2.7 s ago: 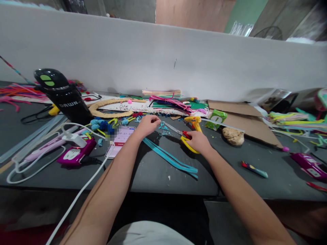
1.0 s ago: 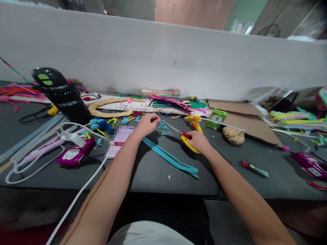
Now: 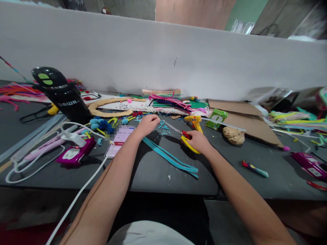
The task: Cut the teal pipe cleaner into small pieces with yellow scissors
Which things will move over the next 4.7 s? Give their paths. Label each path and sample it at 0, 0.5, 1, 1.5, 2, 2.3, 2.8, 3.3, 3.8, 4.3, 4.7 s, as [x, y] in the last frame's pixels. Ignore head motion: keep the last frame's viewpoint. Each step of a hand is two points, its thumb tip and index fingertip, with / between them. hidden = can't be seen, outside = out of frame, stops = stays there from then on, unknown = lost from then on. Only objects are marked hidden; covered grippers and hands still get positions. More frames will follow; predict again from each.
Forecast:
short teal pipe cleaner piece: [160, 120] [161, 120] [161, 120] [161, 120] [160, 120] [160, 120] [160, 121] [160, 120] [160, 120] [159, 119] [150, 129]
left hand: [159, 121]/[157, 125] [159, 120]/[157, 124] [160, 120]/[159, 123] [160, 120]/[158, 124] [159, 119]/[155, 124] [160, 119]/[155, 123] [159, 119]/[155, 124] [159, 119]/[155, 124] [160, 119]/[156, 124] [159, 119]/[157, 124] [150, 126]/[147, 129]

